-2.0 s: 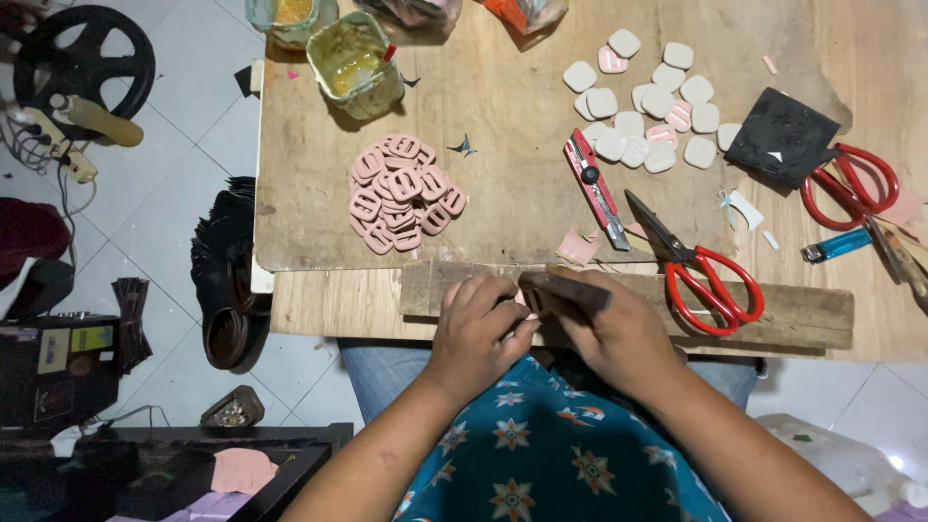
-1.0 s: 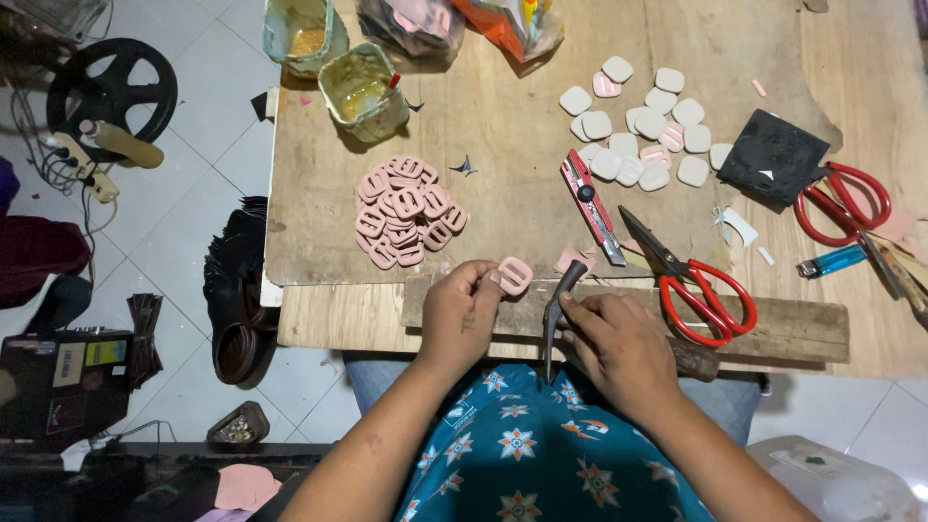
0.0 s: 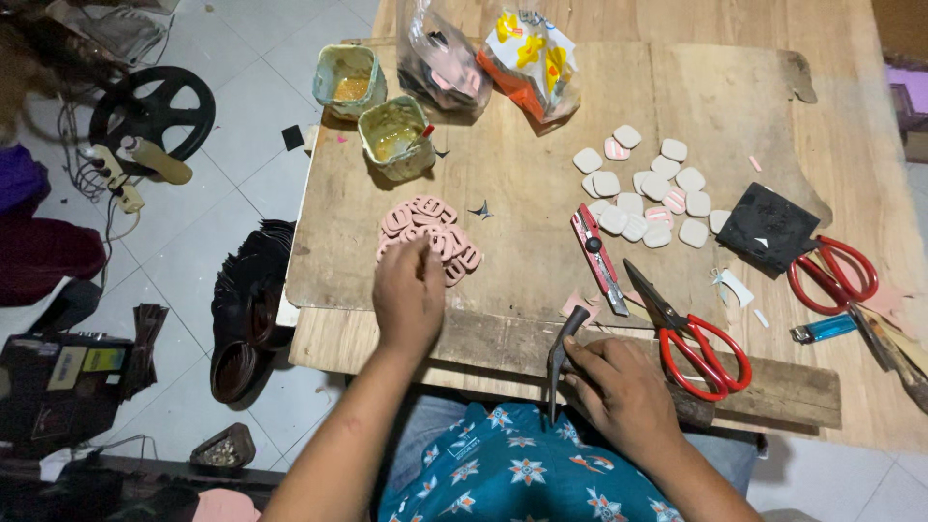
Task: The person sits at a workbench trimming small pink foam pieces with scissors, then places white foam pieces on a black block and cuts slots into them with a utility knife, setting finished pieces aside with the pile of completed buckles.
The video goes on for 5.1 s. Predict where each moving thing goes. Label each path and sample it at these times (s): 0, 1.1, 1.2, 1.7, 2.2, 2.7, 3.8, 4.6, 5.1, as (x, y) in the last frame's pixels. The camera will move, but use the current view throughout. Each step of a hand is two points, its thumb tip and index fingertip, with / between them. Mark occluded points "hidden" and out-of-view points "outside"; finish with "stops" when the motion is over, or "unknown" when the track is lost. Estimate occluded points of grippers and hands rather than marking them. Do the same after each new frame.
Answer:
hammer with wooden handle: (609, 381) (606, 375) (605, 373) (612, 373) (610, 373) (596, 352) stops
pile of pink buckles: (431, 235) (433, 240) (434, 237) (457, 219) (452, 211) (446, 210) (468, 127) stops
left hand: (435, 258)/(429, 242) (449, 298)/(404, 213) (453, 302)/(420, 216) (475, 271)/(466, 202) (461, 288)/(428, 205) (437, 274)/(408, 210) (398, 217)/(371, 178) (466, 267)/(460, 242) (493, 303)/(485, 285)
right hand: (570, 382)/(569, 343) (569, 380)/(566, 338) (570, 381)/(567, 339) (573, 386)/(569, 342) (570, 392)/(563, 345) (517, 304)/(524, 237) (491, 233)/(498, 213) (582, 236)/(582, 220) (608, 236)/(616, 201)

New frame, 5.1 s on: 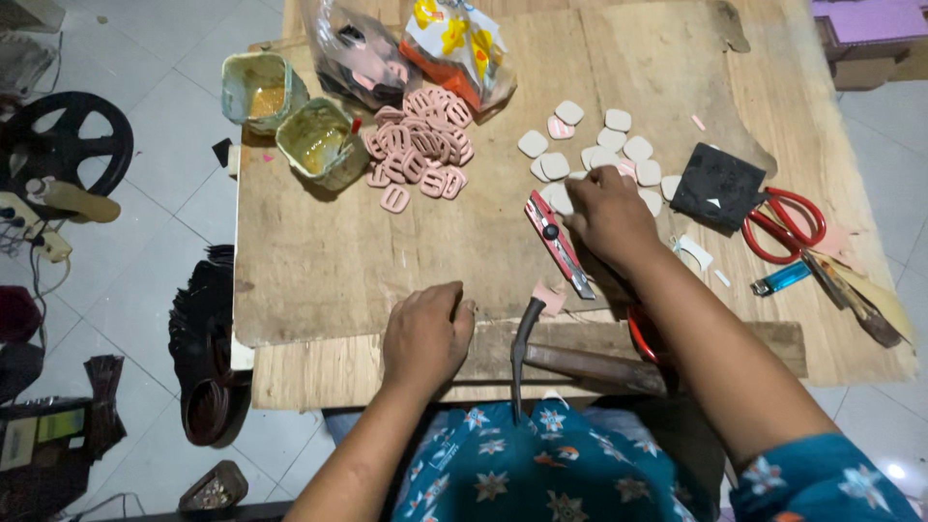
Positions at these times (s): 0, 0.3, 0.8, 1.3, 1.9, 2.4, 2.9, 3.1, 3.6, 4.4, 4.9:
hammer with wooden handle: (576, 364) (576, 364) (576, 364) (576, 364) (576, 364) (558, 307) (632, 185) (628, 185) (627, 188) (643, 208) (643, 208)
wooden plank: (602, 348) (602, 348) (590, 346) (584, 325) (583, 313) stops
black square block: (718, 187) (718, 187) (718, 187) (718, 187) (718, 187) (718, 187) (718, 187) (718, 187) (718, 187) (682, 177) (517, 280)
white and pink foam piece: hidden (568, 200) (687, 281) (669, 273) (524, 320) (457, 265) (466, 253) (465, 252) (464, 254) (458, 251) (465, 259)
left hand: (467, 306)/(457, 288) (475, 314)/(467, 289) (484, 383)/(481, 311) (476, 357)/(477, 286) (496, 344)/(500, 297) (449, 273)/(446, 262) (465, 269)/(458, 252) (465, 266)/(458, 252) (460, 266)/(454, 253) (455, 261)/(448, 250) (461, 269)/(457, 257)
right hand: (566, 221)/(570, 187) (561, 205)/(576, 191) (691, 291)/(700, 287) (673, 281)/(677, 277) (535, 334)/(541, 317) (554, 327)/(558, 288) (627, 200)/(645, 182) (621, 200)/(635, 182) (626, 189)/(646, 172) (706, 216)/(703, 191) (568, 267)/(570, 241)

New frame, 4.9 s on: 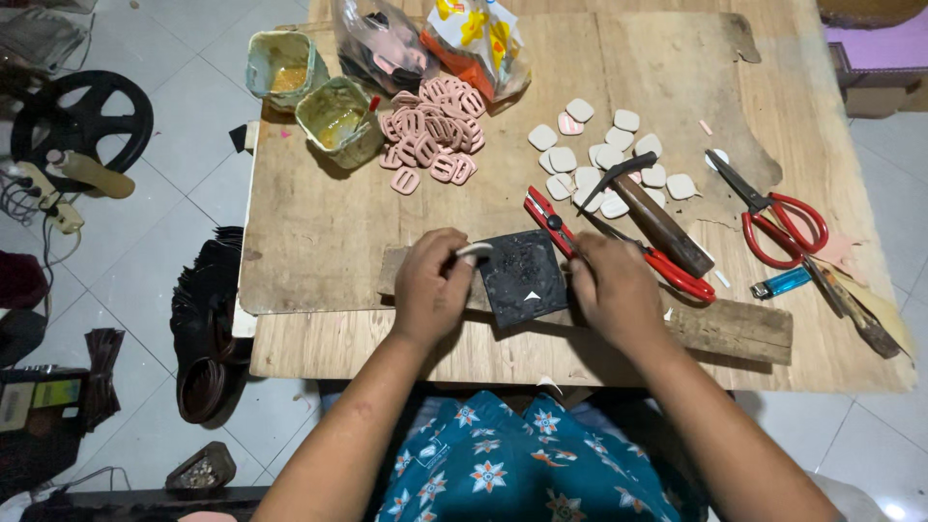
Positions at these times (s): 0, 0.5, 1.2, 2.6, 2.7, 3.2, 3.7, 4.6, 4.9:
black square block: (522, 276) (504, 280) stops
red utility knife: (552, 223) (549, 222) (604, 201) (556, 306) (554, 303) (562, 299) (549, 317) (571, 324) (560, 340)
white and pink foam piece: (474, 249) (486, 288) (495, 289) (489, 286) (489, 287) (492, 284) (488, 286) (495, 286) (500, 285)
left hand: (469, 262)/(466, 250) (473, 299)/(478, 284) (494, 310)/(485, 293) (497, 312)/(488, 300) (498, 312)/(489, 300) (498, 310)/(487, 298) (497, 311)/(486, 298) (494, 294)/(486, 276) (492, 286)/(480, 274)
right hand: (573, 267)/(576, 243) (564, 241)/(570, 231) (582, 230)/(587, 220) (516, 298)/(515, 281) (515, 296)/(514, 280) (524, 298)/(521, 283) (516, 307)/(513, 283) (528, 314)/(528, 292) (520, 321)/(518, 298)

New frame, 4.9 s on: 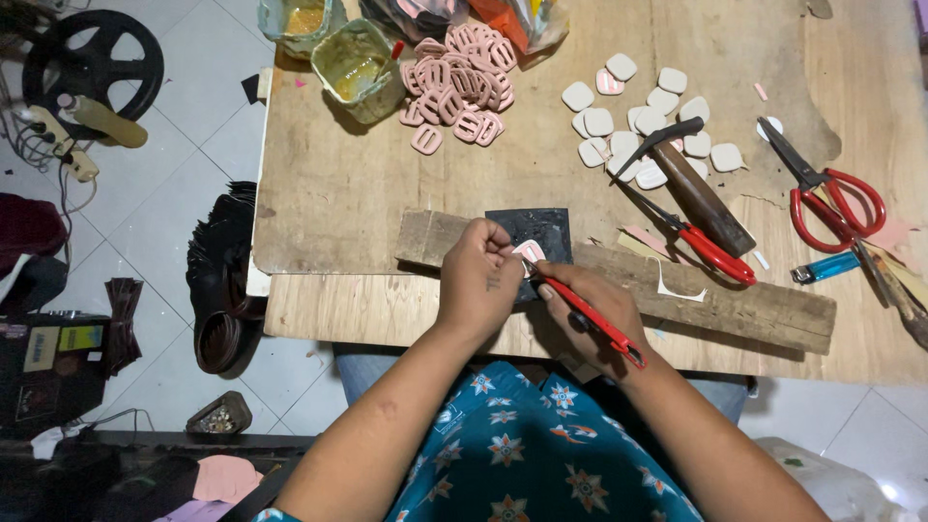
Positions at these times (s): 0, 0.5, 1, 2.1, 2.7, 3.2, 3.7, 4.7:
black square block: (529, 249) (529, 249) (529, 249) (529, 249) (529, 249) (538, 265) stops
red utility knife: (589, 318) (642, 291) (662, 272) (657, 277) (660, 266) (627, 259) (608, 278) (593, 283)
white and pink foam piece: (528, 257) (530, 258) (521, 244) (512, 145) stops
white and pink foam piece: (597, 122) (597, 122) (597, 122) (593, 125) (531, 242) (533, 254) stops
left hand: (516, 257)/(505, 243) (515, 260)/(514, 243) (511, 223)/(510, 233) (581, 134)/(585, 120) (522, 269)/(516, 253) (517, 276)/(523, 252) (525, 273)/(521, 258) (525, 274)/(520, 260)
right hand: (543, 294)/(543, 270) (599, 265)/(600, 239) (637, 245)/(623, 226) (632, 253)/(612, 238) (625, 245)/(615, 230) (595, 233)/(573, 220) (568, 257)/(567, 237) (551, 260)/(552, 243)

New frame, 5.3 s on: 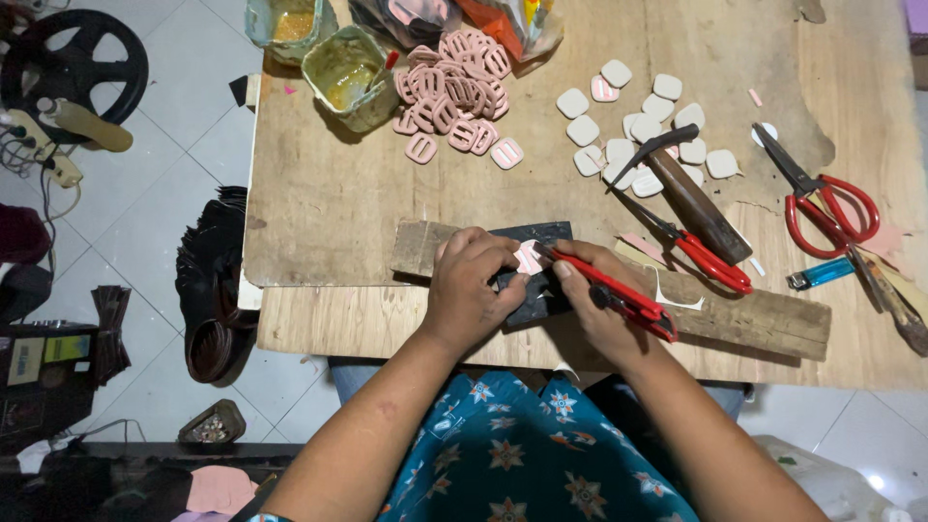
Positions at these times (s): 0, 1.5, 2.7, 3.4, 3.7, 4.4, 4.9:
red utility knife: (605, 289) (599, 304) (643, 284) (648, 278) (655, 279) (638, 268) (620, 302)
white and pink foam piece: (528, 258) (530, 254) hidden (521, 166) stops
white and pink foam piece: (583, 130) (583, 130) (590, 131) (557, 265) stops
left hand: (522, 280)/(512, 269) (524, 278)/(513, 263) (583, 149)/(595, 137) (539, 286)/(540, 272) (545, 297)/(541, 283) (542, 293)/(539, 281) (546, 291)/(542, 273)
right hand: (560, 267)/(563, 246) (553, 281)/(555, 261) (614, 259)/(608, 242) (618, 253)/(612, 239) (623, 254)/(619, 238) (612, 245)/(597, 231) (585, 280)/(588, 258)

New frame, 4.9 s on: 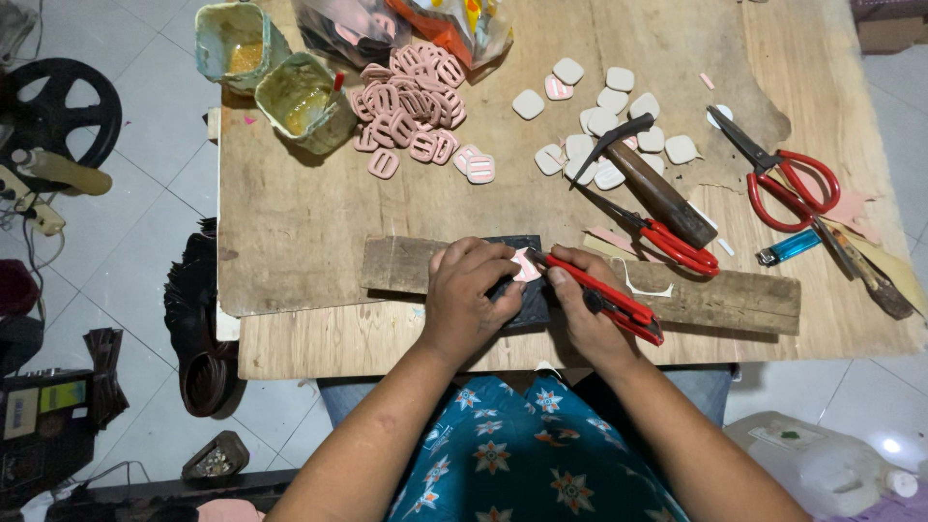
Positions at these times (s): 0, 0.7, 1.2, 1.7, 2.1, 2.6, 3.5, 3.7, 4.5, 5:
red utility knife: (594, 293) (602, 285) (572, 308) (575, 299) (637, 260) (631, 265) (628, 274) (627, 268) (598, 294) (590, 295)
white and pink foam piece: (525, 265) (526, 263) (525, 261) (525, 260) (529, 264) (465, 160) (475, 171) stops
white and pink foam piece: (528, 103) (528, 103) (528, 103) (528, 103) (528, 103) (528, 103) (535, 185) (525, 263) stops
left hand: (519, 289)/(513, 271) (521, 287)/(512, 273) (518, 286)/(513, 268) (522, 285)/(514, 269) (518, 281)/(518, 273) (457, 158)/(459, 149) (518, 203)/(522, 191) (512, 284)/(526, 263) (524, 288)/(514, 273) (523, 288)/(516, 274)
right hand: (557, 274)/(559, 253) (556, 271)/(557, 256) (534, 285)/(539, 261) (533, 283)/(534, 265) (601, 237)/(600, 221) (598, 244)/(597, 229) (595, 252)/(588, 240) (593, 248)/(589, 236) (556, 275)/(558, 254) (546, 275)/(547, 260)

